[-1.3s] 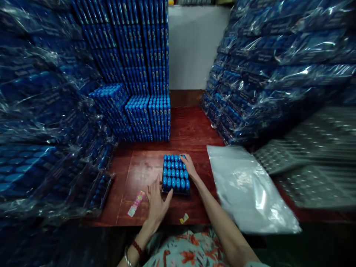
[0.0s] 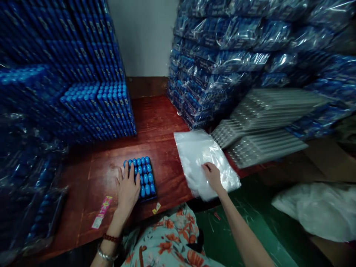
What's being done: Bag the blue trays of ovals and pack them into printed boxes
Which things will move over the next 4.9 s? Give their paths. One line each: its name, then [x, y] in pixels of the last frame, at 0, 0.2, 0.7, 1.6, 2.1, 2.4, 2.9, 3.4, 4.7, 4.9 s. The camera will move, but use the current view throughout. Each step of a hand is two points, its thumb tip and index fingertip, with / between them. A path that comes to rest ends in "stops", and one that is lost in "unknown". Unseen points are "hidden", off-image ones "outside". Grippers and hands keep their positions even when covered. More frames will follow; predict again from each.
tray of blue ovals in a printed box: [140, 178] [140, 178] [140, 178] [140, 178] [140, 178] [140, 178] [144, 196] [148, 212] [149, 211] [146, 209]
clear plastic bag: [205, 163] [204, 164] [195, 160] [148, 168] [116, 140] [118, 133] [131, 157] [131, 168] [145, 205] [140, 204]
left hand: [137, 173]/[133, 163] [134, 176]/[131, 165] [175, 184]/[172, 160] [147, 153]/[147, 150] [87, 134]/[87, 138] [97, 148]/[96, 149] [123, 173]/[126, 176] [121, 187]/[123, 190] outside [125, 254]/[127, 266]
right hand: [203, 165]/[203, 168] [199, 168]/[200, 167] [195, 153]/[197, 160] [155, 152]/[160, 153] [155, 125]/[152, 126] [149, 143]/[152, 136] [150, 163]/[148, 166] [152, 171]/[153, 172] [175, 235]/[173, 241] [166, 228]/[170, 235]

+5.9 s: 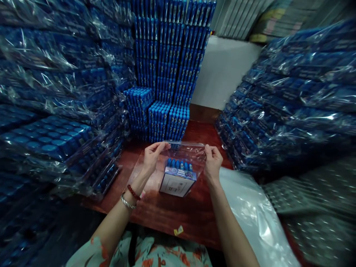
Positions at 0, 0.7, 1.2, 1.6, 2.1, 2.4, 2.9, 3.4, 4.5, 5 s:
clear plastic bag: [181, 167] [182, 169] [180, 170] [179, 172] [180, 174] [181, 174] [179, 171] [180, 173] [183, 176] [182, 177]
thin adhesive backing strip: hidden hidden [246, 138] [229, 163] [205, 199] [205, 199] hidden hidden hidden hidden
left hand: [165, 144]/[168, 146] [166, 147]/[170, 151] [162, 151]/[166, 151] [158, 148]/[163, 150] [163, 161]/[166, 164] [165, 166]/[169, 167] [164, 168]/[168, 169] [167, 177]/[170, 176] [164, 192]/[172, 194] [162, 192]/[172, 193]
right hand: [208, 145]/[205, 152] [169, 149]/[169, 149] [275, 124]/[263, 125] unknown

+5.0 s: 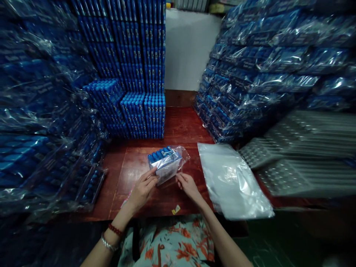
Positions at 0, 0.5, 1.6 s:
left hand: [152, 183]/[161, 181] [148, 182]/[157, 182] [142, 179]/[152, 180]
right hand: [178, 173]/[180, 181] [227, 230]/[227, 219] [180, 173]/[181, 180]

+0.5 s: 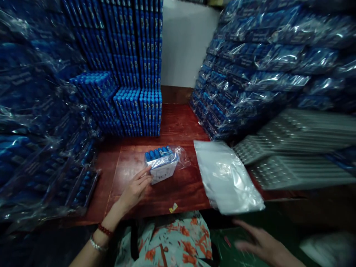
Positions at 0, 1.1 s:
right hand: [224, 226]/[224, 215] [178, 172]/[179, 179]

